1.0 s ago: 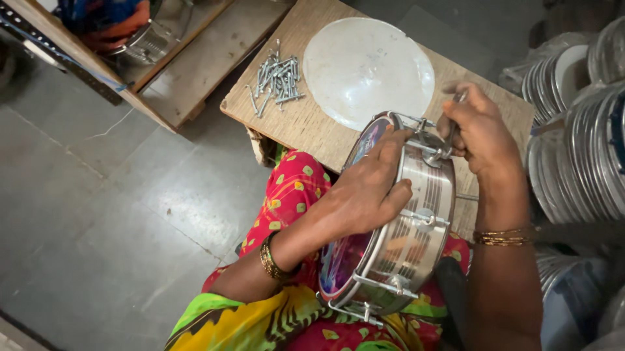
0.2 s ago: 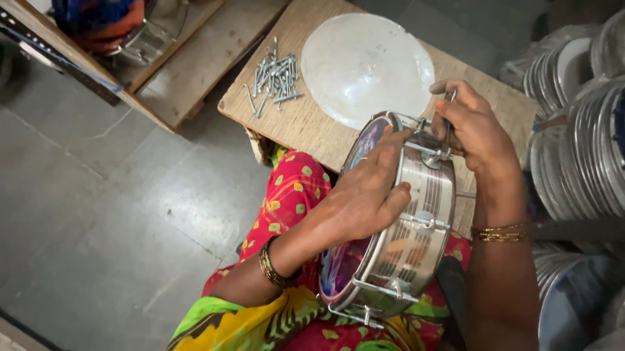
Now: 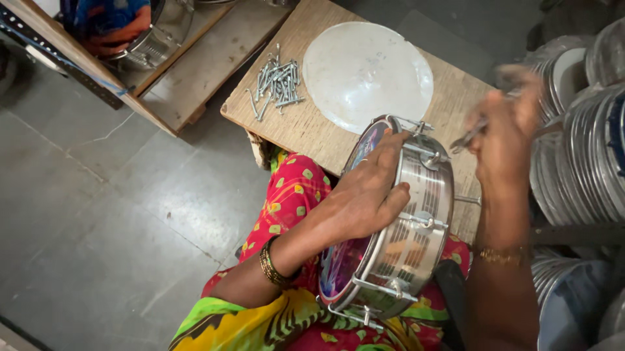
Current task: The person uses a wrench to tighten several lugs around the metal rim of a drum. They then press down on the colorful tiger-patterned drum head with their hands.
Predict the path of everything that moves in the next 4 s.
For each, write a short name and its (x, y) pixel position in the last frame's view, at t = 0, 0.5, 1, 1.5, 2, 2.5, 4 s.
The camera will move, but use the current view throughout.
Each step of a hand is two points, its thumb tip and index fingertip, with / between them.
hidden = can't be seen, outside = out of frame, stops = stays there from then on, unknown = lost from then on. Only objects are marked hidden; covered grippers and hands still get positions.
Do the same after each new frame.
metal drum with tiger-patterned head: (389, 220) (392, 212) (391, 225) (439, 219) (420, 212) (420, 208) (408, 218)
metal socket wrench: (478, 127) (466, 131) (472, 139) (542, 230) (499, 210) (530, 253) (563, 183)
left hand: (404, 187)/(399, 134) (405, 185)/(400, 132) (402, 214)/(402, 150) (392, 284)/(423, 217) (379, 252)/(405, 191) (384, 256)/(412, 200) (389, 244)/(412, 184)
right hand: (488, 92)/(494, 75) (474, 103)/(480, 85) (471, 112)/(474, 89) (550, 212)/(587, 177) (504, 194)/(530, 171) (545, 244)/(591, 227) (579, 161)/(615, 150)

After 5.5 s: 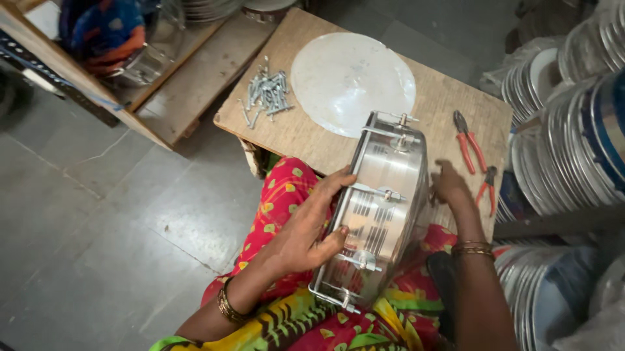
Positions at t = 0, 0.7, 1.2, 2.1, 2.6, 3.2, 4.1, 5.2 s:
metal drum with tiger-patterned head: (373, 211) (365, 229) (381, 238) (399, 178) (370, 157) (373, 147) (374, 154) (370, 160)
left hand: (338, 231)/(348, 173) (348, 249)/(346, 183) (325, 234)/(331, 226) (304, 211)/(305, 182) (305, 174)/(281, 146) (311, 173)/(294, 143) (303, 175)/(293, 153) (305, 174)/(308, 168)
right hand: (432, 174)/(437, 160) (421, 144)/(423, 124) (424, 171)/(427, 167) (500, 127)/(497, 122) (451, 154)/(452, 144) (343, 167)/(359, 133) (454, 200)/(458, 184) (431, 178)/(417, 163)

